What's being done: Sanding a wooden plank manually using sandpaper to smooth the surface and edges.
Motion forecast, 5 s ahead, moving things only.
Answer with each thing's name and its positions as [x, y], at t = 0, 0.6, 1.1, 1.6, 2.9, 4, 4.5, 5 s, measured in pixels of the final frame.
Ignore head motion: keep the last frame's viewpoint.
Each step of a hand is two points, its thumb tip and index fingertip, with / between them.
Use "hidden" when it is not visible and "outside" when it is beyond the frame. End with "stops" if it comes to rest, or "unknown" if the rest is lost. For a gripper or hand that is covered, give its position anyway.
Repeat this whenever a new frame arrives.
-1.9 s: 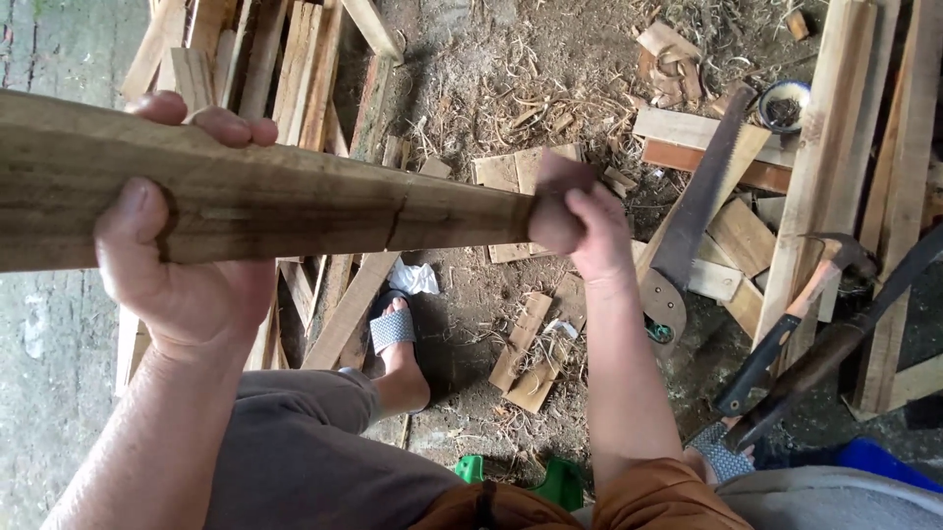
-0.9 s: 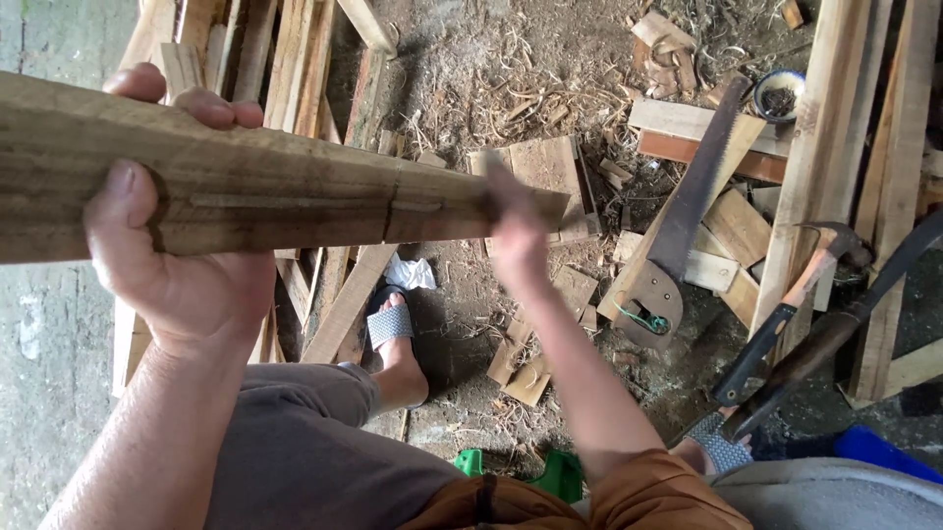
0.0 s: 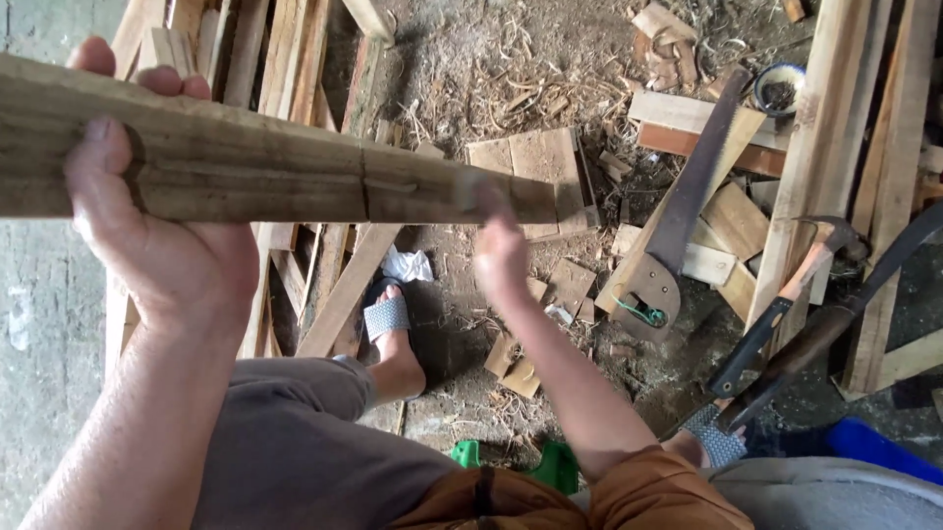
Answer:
long wooden plank with a dark crack: [317, 174] [316, 151] [309, 155] [308, 169] [305, 175] [302, 161] [306, 170] [304, 168]
piece of sandpaper: [476, 193] [415, 235] [558, 211] [517, 201] [463, 205] [550, 207] [503, 205] [528, 209]
left hand: [109, 132]/[99, 58] [109, 109]/[95, 39] [134, 104]/[35, 80] outside/[1, 33] outside/[63, 59] [29, 102]/[129, 30] [20, 85]/[38, 13] outside/[32, 33]
right hand: [487, 226]/[477, 201] [441, 255]/[435, 243] [567, 227]/[580, 234] [517, 237]/[514, 200] [474, 218]/[477, 188] [534, 220]/[539, 206] [496, 217]/[496, 194] [522, 240]/[514, 225]

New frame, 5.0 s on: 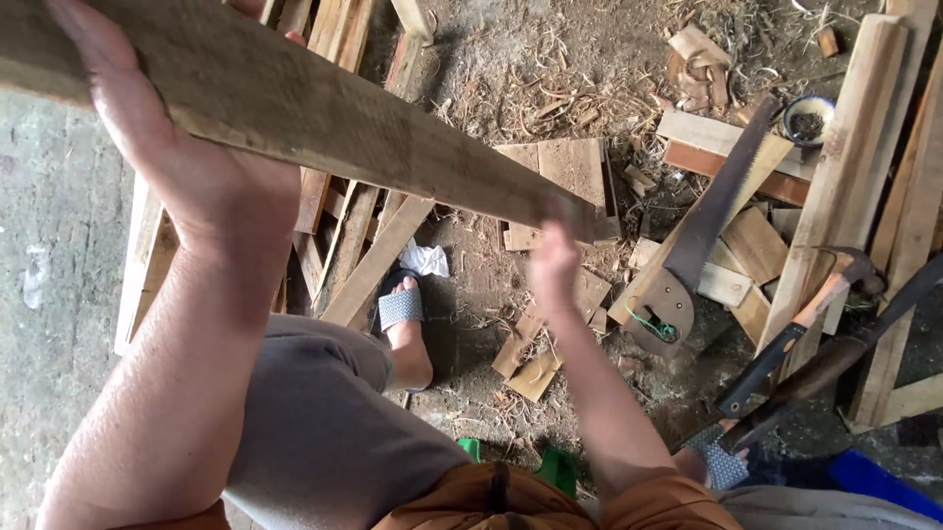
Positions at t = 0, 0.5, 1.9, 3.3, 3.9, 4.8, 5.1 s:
long wooden plank with a dark crack: [376, 138] [411, 132] [391, 120] [373, 132] [370, 125] [387, 131] [385, 126]
piece of sandpaper: [556, 211] [565, 182] [585, 205] [514, 186] [587, 212] [554, 191] [494, 162]
left hand: [82, 20]/outside [103, 31]/outside [98, 8]/outside [86, 19]/outside [74, 13]/outside [80, 23]/outside [80, 21]/outside
right hand: [547, 240]/[540, 225] [551, 195]/[555, 163] [572, 226]/[570, 219] [517, 224]/[528, 176] [578, 238]/[573, 232] [549, 224]/[550, 205] [500, 212]/[493, 187]

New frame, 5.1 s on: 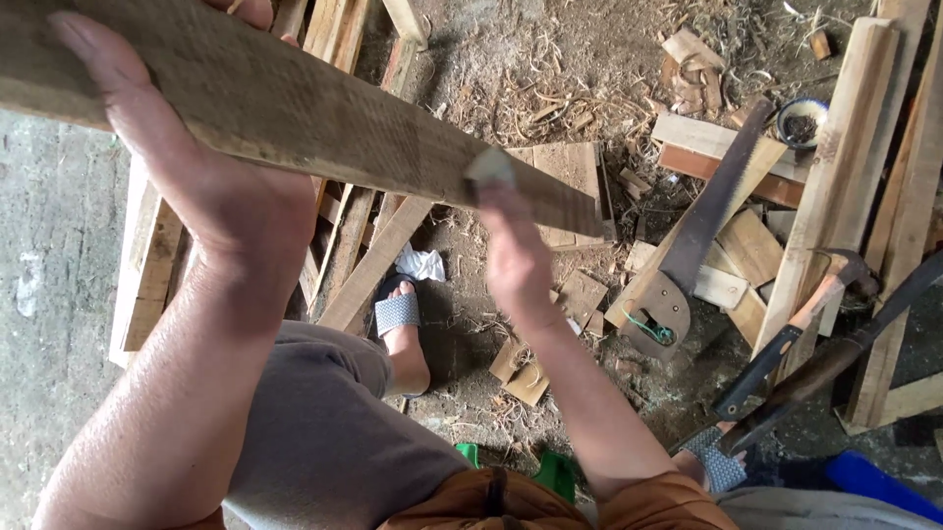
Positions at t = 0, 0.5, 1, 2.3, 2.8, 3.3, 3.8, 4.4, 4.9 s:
long wooden plank with a dark crack: [383, 141] [381, 147] [409, 153] [443, 143] [419, 162] [389, 183] [419, 170] [402, 223] [447, 194]
piece of sandpaper: [491, 172] [524, 179] [530, 165] [536, 190] [542, 270] [515, 319] stops
left hand: [80, 43]/[167, 0] [84, 54]/[194, 12] [92, 74]/outside [215, 22]/outside [148, 29]/outside [44, 100]/outside [53, 154]/[232, 2] outside/[147, 71] [153, 168]/[321, 89]
right hand: [497, 221]/[491, 196] [532, 222]/[519, 221] [530, 193]/[523, 174] [545, 242]/[531, 207] [555, 294]/[544, 283] [520, 319]/[556, 283] [614, 269]/[615, 247] [615, 298]/[660, 257] [623, 298]/[658, 246]

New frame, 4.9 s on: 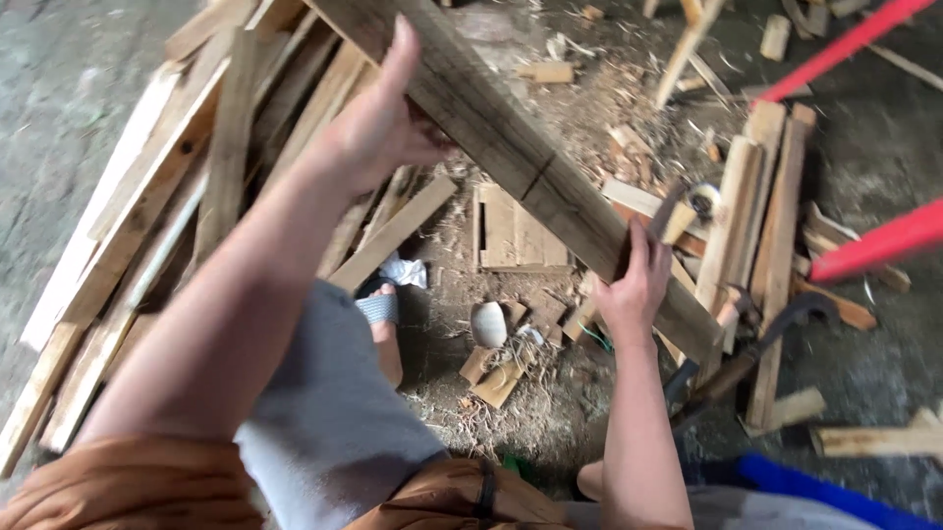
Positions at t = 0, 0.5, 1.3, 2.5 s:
long wooden plank with a dark crack: [508, 147] [457, 242] [428, 199] [454, 188]
hand saw with wooden handle: [663, 218] [663, 218] [663, 218] [659, 246]
left hand: [407, 39]/[443, 56] [411, 274]/[458, 188] [398, 239]/[392, 182] [436, 232]/[415, 180]
right hand: [604, 268]/[635, 220] [577, 287]/[574, 230] [612, 308]/[621, 306] [610, 300]/[623, 300]

